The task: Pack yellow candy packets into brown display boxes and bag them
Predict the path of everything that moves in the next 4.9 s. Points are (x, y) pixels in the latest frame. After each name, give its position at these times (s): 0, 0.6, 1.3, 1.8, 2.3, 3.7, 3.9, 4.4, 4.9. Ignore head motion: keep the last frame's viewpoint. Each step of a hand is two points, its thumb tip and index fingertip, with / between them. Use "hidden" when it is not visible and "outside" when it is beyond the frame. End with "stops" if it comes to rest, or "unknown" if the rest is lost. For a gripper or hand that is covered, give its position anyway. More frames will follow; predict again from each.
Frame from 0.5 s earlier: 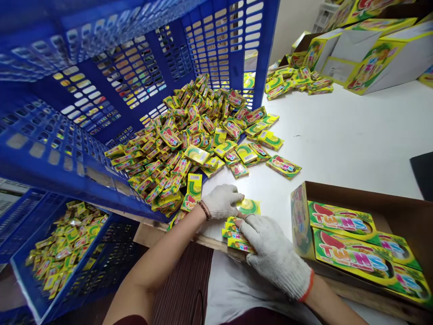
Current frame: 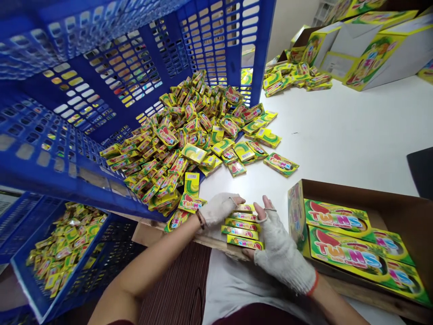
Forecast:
stack of yellow candy packets: (242, 226) (238, 226) (285, 207) (396, 200) (373, 209) (328, 194) (324, 195) (351, 194) (379, 205)
left hand: (243, 198)/(245, 208) (246, 243)/(243, 203) (306, 237)/(298, 207) (390, 265)/(357, 234) (396, 286)/(367, 240) unknown
right hand: (247, 238)/(251, 203) (238, 232)/(224, 205) (290, 239)/(301, 183) (426, 194)/(383, 184) (386, 204)/(355, 195) (324, 192)/(314, 201) (318, 194)/(324, 210) (368, 182)/(374, 191) (407, 200)/(394, 196)

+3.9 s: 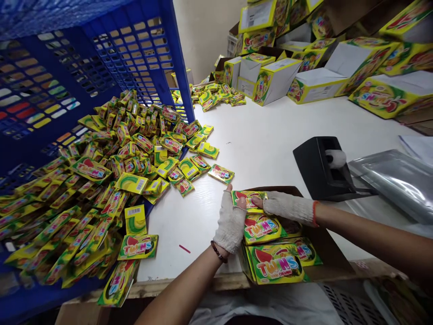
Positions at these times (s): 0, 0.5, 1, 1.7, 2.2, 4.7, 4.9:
stack of yellow candy packets: (250, 200) (262, 198) (281, 199) hidden hidden hidden hidden
left hand: (245, 198)/(231, 185) (285, 261)/(281, 239) (298, 251)/(281, 218) (287, 254)/(275, 221) (283, 253)/(276, 222) (190, 174)/(190, 170) (186, 172)/(183, 168)
right hand: (244, 202)/(252, 213) (268, 187)/(275, 191) (292, 193)/(287, 190) (276, 207)/(271, 202) (270, 204)/(265, 203) unknown

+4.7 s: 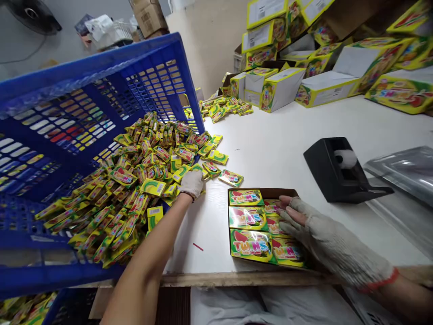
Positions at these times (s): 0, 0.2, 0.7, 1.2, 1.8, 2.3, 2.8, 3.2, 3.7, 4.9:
left hand: (203, 180)/(202, 176) (199, 178)/(196, 174) (202, 172)/(201, 171) (263, 218)/(265, 204) (255, 214)/(253, 205) (253, 212)/(251, 206) (258, 212)/(251, 214) (258, 212)/(252, 216) (260, 214)/(254, 215) (219, 181)/(229, 170)

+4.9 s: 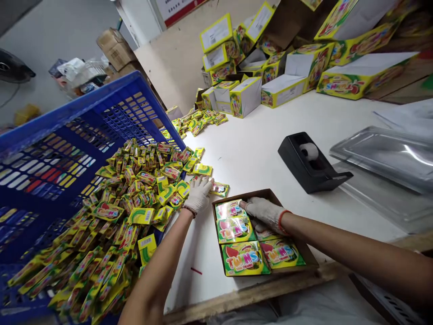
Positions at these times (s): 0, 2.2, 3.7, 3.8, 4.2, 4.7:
yellow candy packet: hidden (184, 192) hidden (281, 256) (277, 257) (277, 257)
yellow candy packet: hidden hidden (177, 215) (177, 215) (184, 211) (191, 209)
left hand: (206, 194)/(214, 181) (183, 202)/(182, 196) (266, 280)/(246, 235) (253, 271)/(240, 231) (191, 212)/(179, 200) (199, 216)/(182, 196)
right hand: (239, 201)/(241, 211) (245, 211)/(239, 210) unknown

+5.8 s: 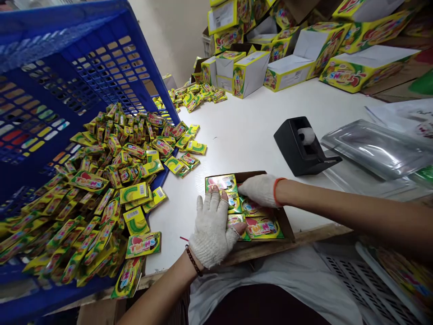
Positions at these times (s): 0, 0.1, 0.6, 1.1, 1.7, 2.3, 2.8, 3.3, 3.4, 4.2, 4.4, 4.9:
yellow candy packet: (157, 198) (157, 198) (161, 191) (180, 196) (180, 196) (180, 196) (180, 196) (184, 191) (180, 195) hidden hidden hidden
yellow candy packet: hidden hidden hidden (230, 209) (253, 182) (245, 188) (244, 187) (246, 187) (247, 187) (251, 187) stops
left hand: (237, 221)/(224, 194) (219, 213)/(210, 190) (165, 194)/(164, 183) unknown
right hand: (256, 204)/(246, 197) (253, 203)/(243, 197) (253, 209)/(243, 201) (243, 186)/(221, 180) (266, 174)/(259, 175) (258, 194)/(253, 186) (250, 195)/(245, 192) (251, 197)/(236, 189) (252, 197)/(243, 192) (256, 215)/(254, 213) (253, 217)/(251, 215) (257, 226)/(247, 215)

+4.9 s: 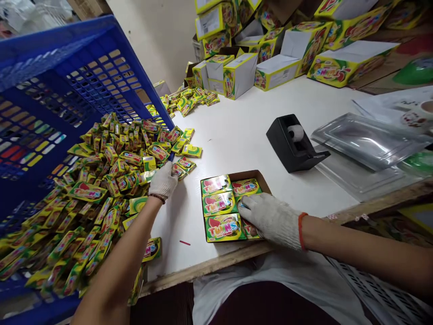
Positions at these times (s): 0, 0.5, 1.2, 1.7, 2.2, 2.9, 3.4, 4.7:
yellow candy packet: (173, 171) (216, 188) (246, 201) hidden hidden hidden hidden hidden
yellow candy packet: hidden (174, 174) (178, 172) (183, 173) (244, 171) (240, 184) (243, 184) (243, 184)
left hand: (177, 174)/(175, 169) (212, 184)/(204, 179) (184, 176)/(177, 169) (192, 176)/(175, 163) (242, 198)/(227, 171) (240, 205)/(226, 183) (238, 205)/(228, 184) (227, 167)/(228, 167)
right hand: (253, 225)/(244, 215) (250, 219)/(249, 219) (250, 201)/(245, 200) (242, 196)/(235, 191) (244, 173)/(233, 169) (243, 180)/(242, 179) (253, 183)/(250, 182) (248, 170)/(238, 171)

